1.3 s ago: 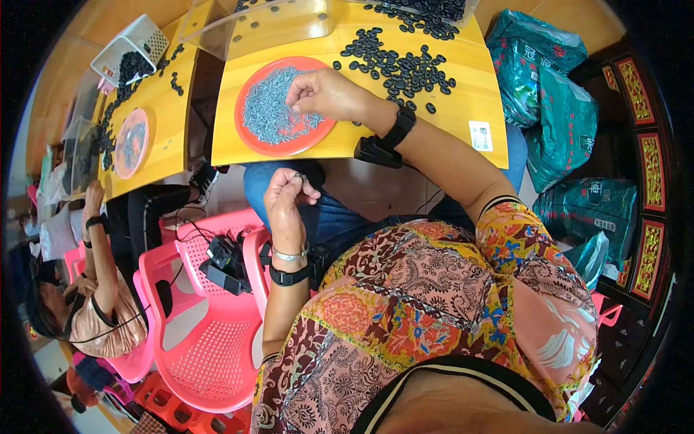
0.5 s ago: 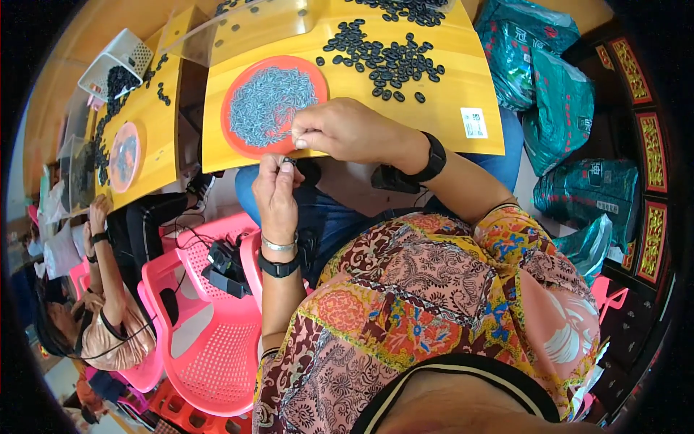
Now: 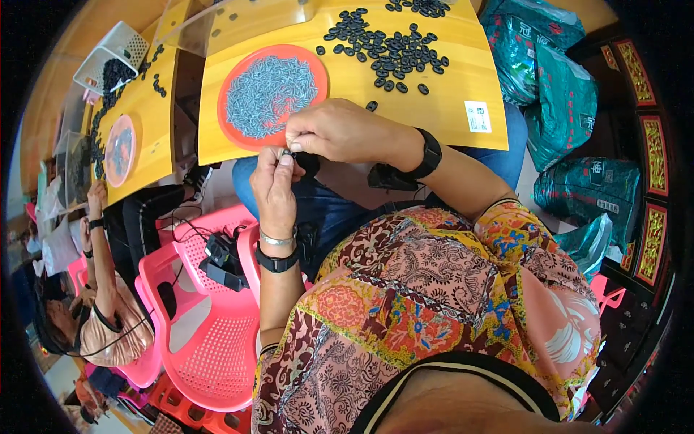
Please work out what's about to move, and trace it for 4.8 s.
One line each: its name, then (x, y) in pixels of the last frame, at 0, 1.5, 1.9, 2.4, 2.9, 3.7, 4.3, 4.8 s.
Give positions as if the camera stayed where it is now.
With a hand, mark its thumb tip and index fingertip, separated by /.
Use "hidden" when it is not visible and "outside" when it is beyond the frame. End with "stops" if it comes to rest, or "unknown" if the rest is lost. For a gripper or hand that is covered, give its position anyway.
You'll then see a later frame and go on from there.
small black plastic insert: (287, 153) (285, 150) (283, 150) (283, 151) (286, 151) (299, 152) stops
small metal spring: (290, 149) (287, 144) (285, 144) (285, 146) (287, 146) (300, 146) stops
black oval plastic shell: (372, 106) (372, 106) (370, 104) (361, 95) (345, 99) (311, 132) stops
right hand: (298, 145)/(302, 141) (357, 85)/(354, 77) (374, 107)/(369, 101) (361, 102)/(358, 91) (345, 109)/(338, 97) (321, 129)/(306, 126) (314, 141)/(303, 132) (318, 135)/(303, 128)

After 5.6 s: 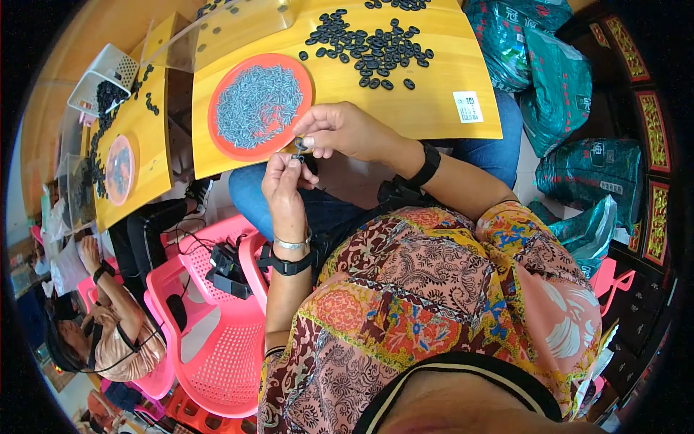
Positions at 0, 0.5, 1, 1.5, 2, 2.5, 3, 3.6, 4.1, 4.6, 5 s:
small black plastic insert: (297, 157) (298, 157) (298, 157) (300, 157) (299, 158) (293, 157) (295, 155) (292, 162) (288, 170) stops
black oval plastic shell: (300, 143) (301, 145) (301, 146) (302, 147) (303, 147) (295, 152) (296, 148) (292, 157) (288, 166) stops
left hand: (291, 158)/(297, 163) (293, 159)/(300, 165) (294, 159)/(301, 165) (293, 160)/(300, 166) (293, 160)/(300, 167) (290, 159)/(296, 165) (290, 158)/(295, 160) (290, 167)/(281, 156) (291, 178)/(278, 165) (294, 179)/(280, 162) (296, 176)/(283, 161)
right hand: (307, 138)/(296, 137) (307, 141)/(301, 141) (309, 143)/(301, 143) (307, 142)/(298, 143) (309, 142)/(300, 143) (305, 164)/(293, 153) (306, 159)/(291, 146) (302, 168)/(284, 155) (299, 175)/(280, 168) (306, 169)/(278, 166) (305, 170)/(278, 161)

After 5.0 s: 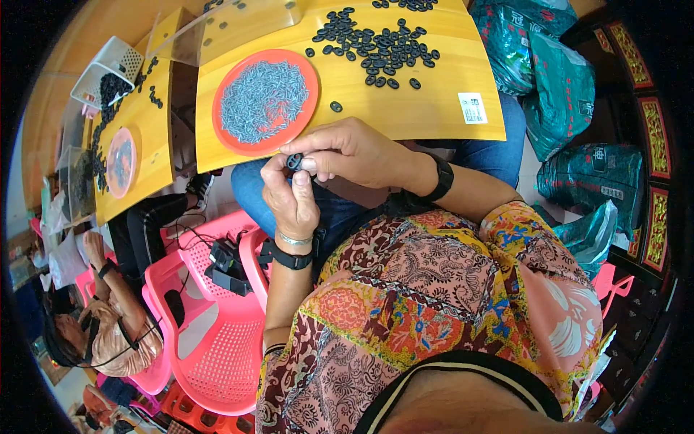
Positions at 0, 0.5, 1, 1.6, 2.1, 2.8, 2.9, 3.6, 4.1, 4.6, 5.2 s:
black oval plastic shell: (336, 106) (336, 106) (337, 107) (337, 107) (347, 84) (360, 74) stops
left hand: (301, 170)/(287, 155) (299, 176)/(287, 161) (294, 158)/(283, 145) (301, 153)/(294, 143) (304, 154)/(301, 148) (301, 153)/(302, 153) stops
right hand: (309, 165)/(283, 155) (304, 168)/(284, 162) (282, 110)/(273, 110) (334, 103)/(335, 89) (349, 86)/(348, 81) (278, 108)/(282, 106) (278, 107)/(283, 104) (274, 113)/(272, 112) (274, 104)/(278, 104) (358, 29)/(361, 23) (346, 23)/(350, 21)

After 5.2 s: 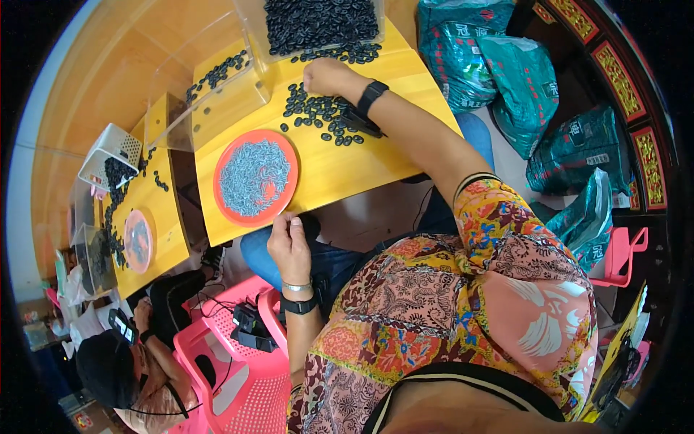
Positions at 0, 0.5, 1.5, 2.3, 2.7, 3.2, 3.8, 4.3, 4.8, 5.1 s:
small black plastic insert: hidden (257, 198) (265, 221) (262, 221) (265, 219) (266, 219) stops
left hand: (293, 220)/(293, 219) (264, 224)/(271, 218) (264, 223)/(272, 222) (259, 223)/(266, 220) (261, 221)/(271, 219) (262, 222)/(271, 221) (265, 220)/(275, 222) stops
right hand: (306, 88)/(311, 85) (261, 195)/(263, 196) (272, 222)/(267, 219) (259, 179)/(257, 176) (253, 172)/(258, 170) (274, 194)/(272, 194) (273, 209)/(273, 206) (275, 210)/(276, 207) stops

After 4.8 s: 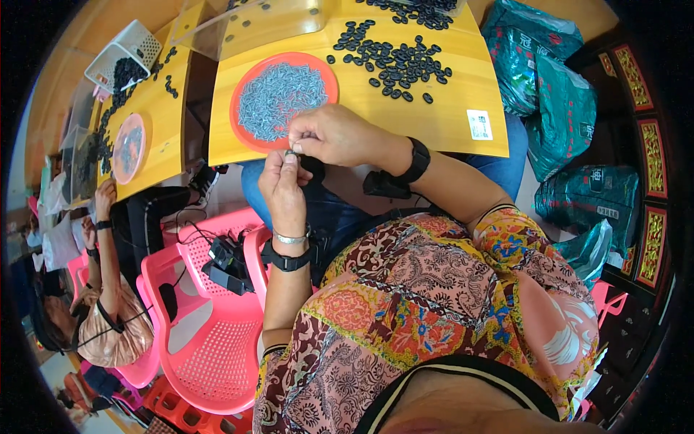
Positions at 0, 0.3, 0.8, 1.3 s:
right hand: (300, 148)/(302, 144) (301, 150)/(302, 147) (376, 83)/(379, 79) (367, 76)/(361, 71)

